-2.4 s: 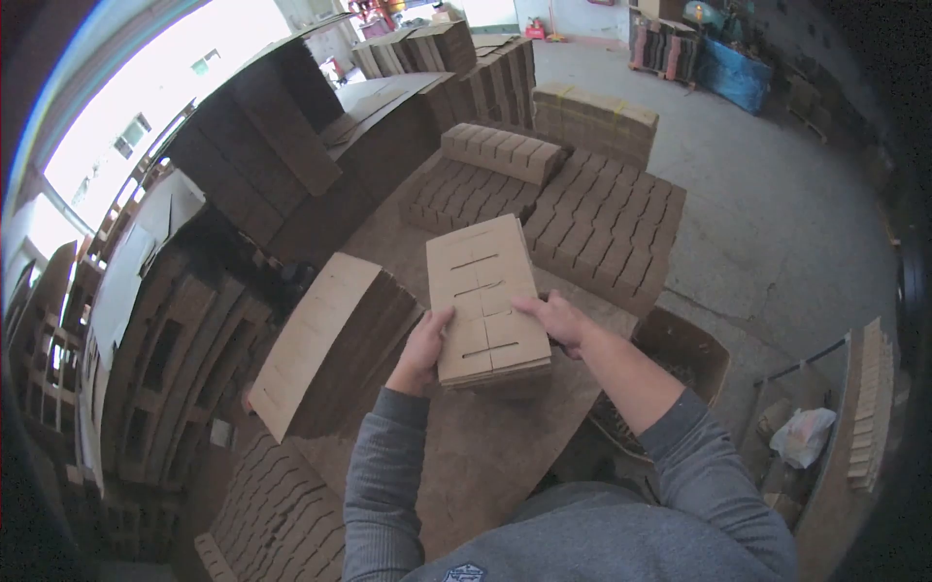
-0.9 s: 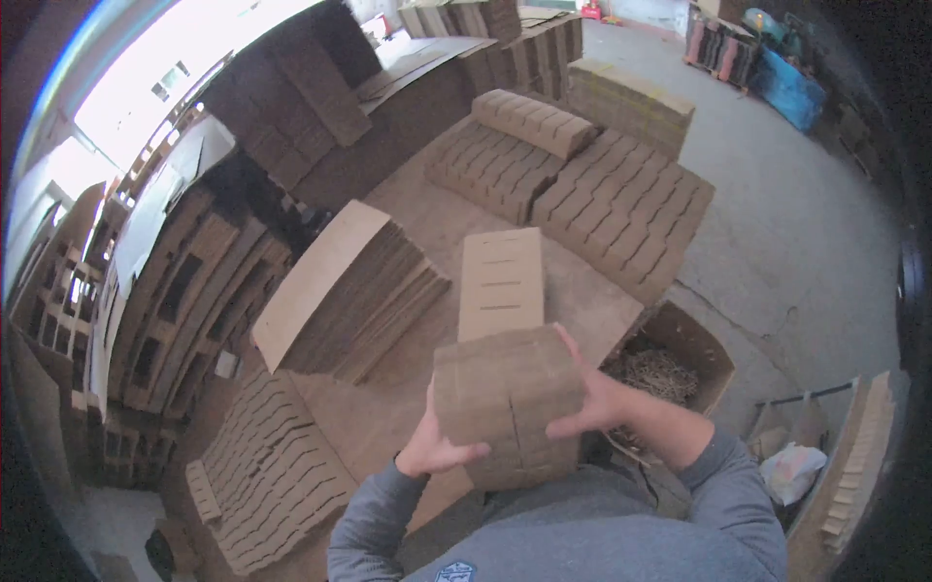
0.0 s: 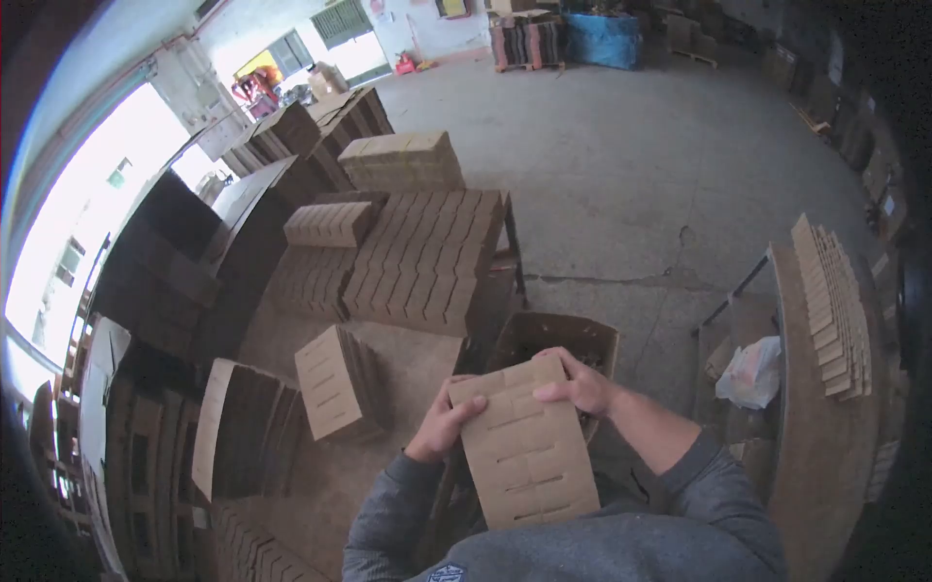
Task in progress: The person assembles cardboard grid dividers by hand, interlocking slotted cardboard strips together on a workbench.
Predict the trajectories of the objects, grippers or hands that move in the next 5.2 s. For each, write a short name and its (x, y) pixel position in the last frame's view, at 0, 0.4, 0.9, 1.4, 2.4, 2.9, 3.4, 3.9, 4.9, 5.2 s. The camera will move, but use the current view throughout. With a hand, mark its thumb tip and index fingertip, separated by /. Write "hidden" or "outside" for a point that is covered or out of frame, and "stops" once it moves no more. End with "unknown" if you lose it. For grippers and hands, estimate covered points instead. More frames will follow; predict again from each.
bundle of slotted cardboard strips: (495, 451) (491, 447) (485, 435) (480, 401) (425, 383) (314, 463) (310, 453) (384, 415) (462, 397) (479, 396)
bundle of slotted cardboard strips: (555, 439) (577, 425) (574, 409) (564, 381) (592, 342) (442, 384) (421, 380) (421, 347) stops
left hand: (485, 392)/(479, 380) (474, 400)/(469, 379) (464, 421)/(477, 393) (491, 419)/(475, 391) (438, 396)/(447, 375) (301, 503)/(306, 451) (303, 486)/(306, 438) (387, 432)/(388, 394) (455, 418)/(477, 389) (475, 416)/(491, 386)
right hand: (532, 389)/(537, 364) (573, 378)/(565, 350) (582, 447)/(567, 399) (567, 414)/(549, 378) (587, 365)/(586, 353) (444, 403)/(448, 381) (418, 395)/(447, 371) (441, 428)/(453, 406) (576, 360)/(575, 360) (553, 387)/(550, 399)

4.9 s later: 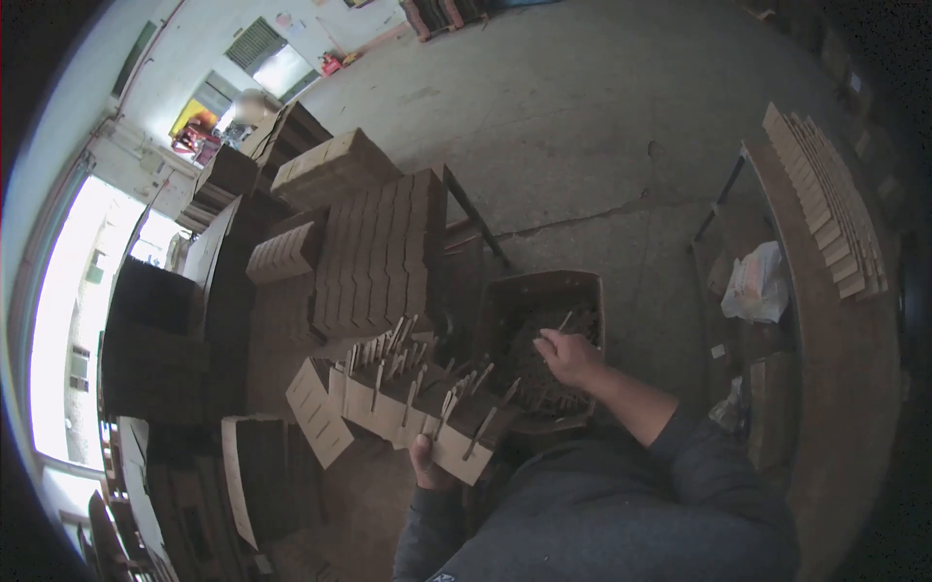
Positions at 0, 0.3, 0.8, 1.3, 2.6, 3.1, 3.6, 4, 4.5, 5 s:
bundle of slotted cardboard strips: (422, 412) (437, 408) (430, 413) (431, 419) (445, 420) (447, 424) (467, 437) (465, 448) (467, 454) (479, 445)
left hand: (417, 436)/(439, 397) (433, 432)/(452, 392) (435, 437)/(440, 392) (447, 436)/(447, 397) (451, 442)/(461, 402) (457, 447)/(457, 409) (428, 444)/(435, 387) (404, 419)/(423, 380) (401, 427)/(430, 392) (409, 424)/(434, 393)
right hand: (540, 340)/(544, 335) (512, 382)/(518, 390) (501, 413)/(503, 416) (467, 407)/(478, 390) (494, 344)/(498, 352) (500, 344)/(504, 351) (482, 462)/(487, 389) (478, 459)/(491, 391) (516, 352)/(519, 359) (525, 343)/(531, 352)

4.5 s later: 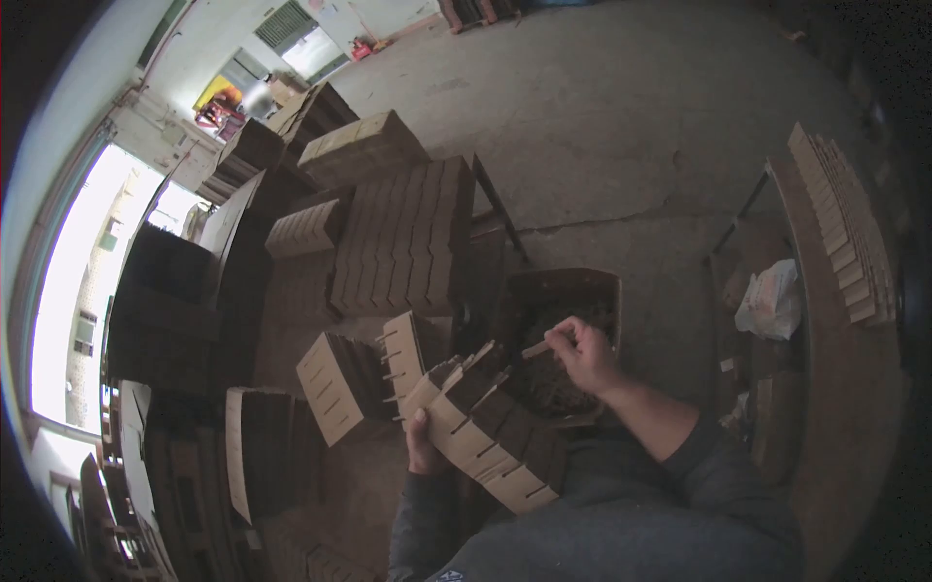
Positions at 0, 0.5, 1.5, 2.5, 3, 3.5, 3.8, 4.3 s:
bundle of slotted cardboard strips: (484, 439) (495, 432) (489, 423) (357, 524) (370, 523) (359, 527) (369, 515) (347, 510)
left hand: (420, 407)/(451, 375) (427, 406)/(454, 377) (429, 397)/(451, 365) (320, 545)/(309, 516) (340, 557)/(340, 541) (335, 553)/(335, 528) (387, 541)/(351, 502) (365, 543)/(327, 508)
right hand: (539, 341)/(542, 349) (547, 334)/(552, 344) (514, 321)/(516, 322) (398, 537)/(369, 474) (397, 524)/(355, 500) (396, 528)/(352, 503) (395, 527)/(355, 490) (417, 515)/(400, 470)

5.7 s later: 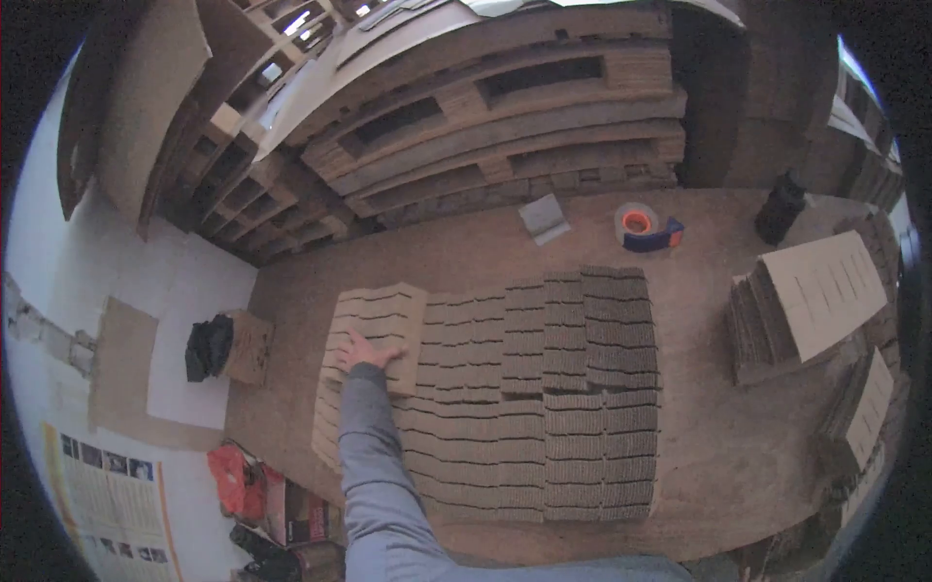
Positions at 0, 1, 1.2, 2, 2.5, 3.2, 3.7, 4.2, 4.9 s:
bundle of slotted cardboard strips: hidden (854, 487) (852, 473) hidden hidden hidden (829, 547) (830, 546) hidden
left hand: (403, 351)/(346, 331) (756, 568)/(768, 539) outside/(795, 562) unknown

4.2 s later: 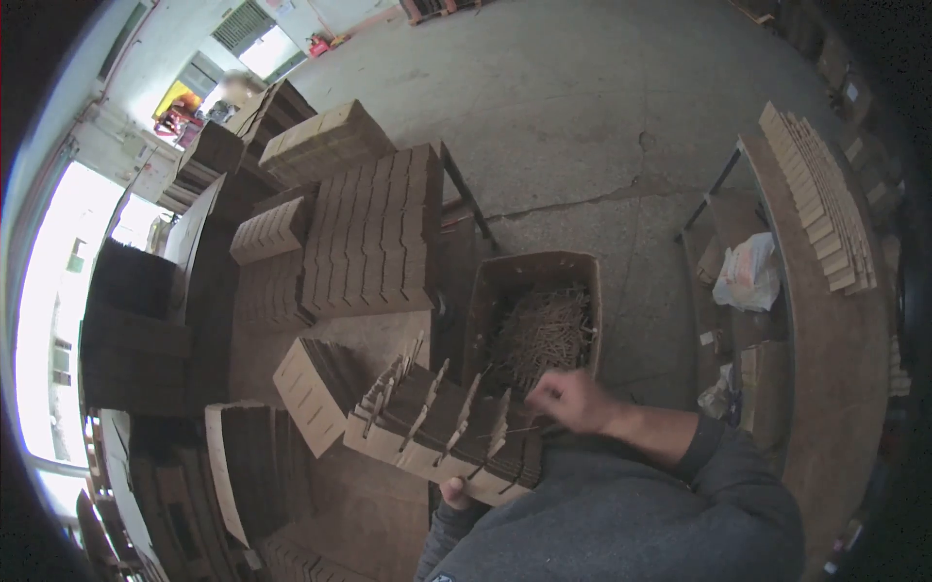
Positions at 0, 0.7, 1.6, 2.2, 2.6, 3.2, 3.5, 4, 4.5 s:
left hand: (462, 466)/(465, 466) (442, 484)/(447, 432) (455, 484)/(445, 428) (450, 477)/(463, 432) (454, 486)/(448, 426) (459, 469)/(457, 418) (351, 459)/(352, 407) (376, 418)/(398, 381) (382, 415)/(398, 379)
right hand: (525, 408)/(529, 410) (534, 352)/(532, 354) (470, 418)/(472, 416) (483, 388)/(490, 391) (556, 320)/(558, 331) (474, 440)/(460, 380) (466, 471)/(455, 382) (466, 462)/(463, 386) (504, 324)/(506, 335)

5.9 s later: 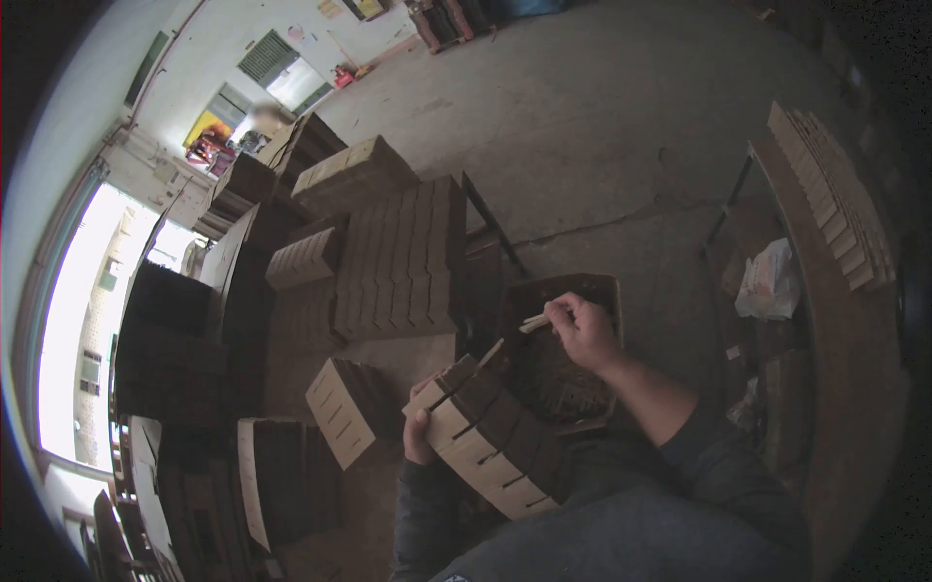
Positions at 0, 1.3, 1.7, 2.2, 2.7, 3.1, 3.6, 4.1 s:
bundle of slotted cardboard strips: (488, 442) (346, 527) (370, 552) (400, 529) outside outside outside outside
left hand: (422, 413)/(442, 382) (345, 550)/(336, 519) outside (420, 556)/(373, 520) outside outside outside outside
right hand: (542, 310)/(543, 321) (425, 560)/(394, 486) (403, 556)/(347, 539) (427, 544)/(381, 529) outside/(304, 555) (366, 572)/(344, 546) (361, 579)/(347, 550) outside/(337, 564)

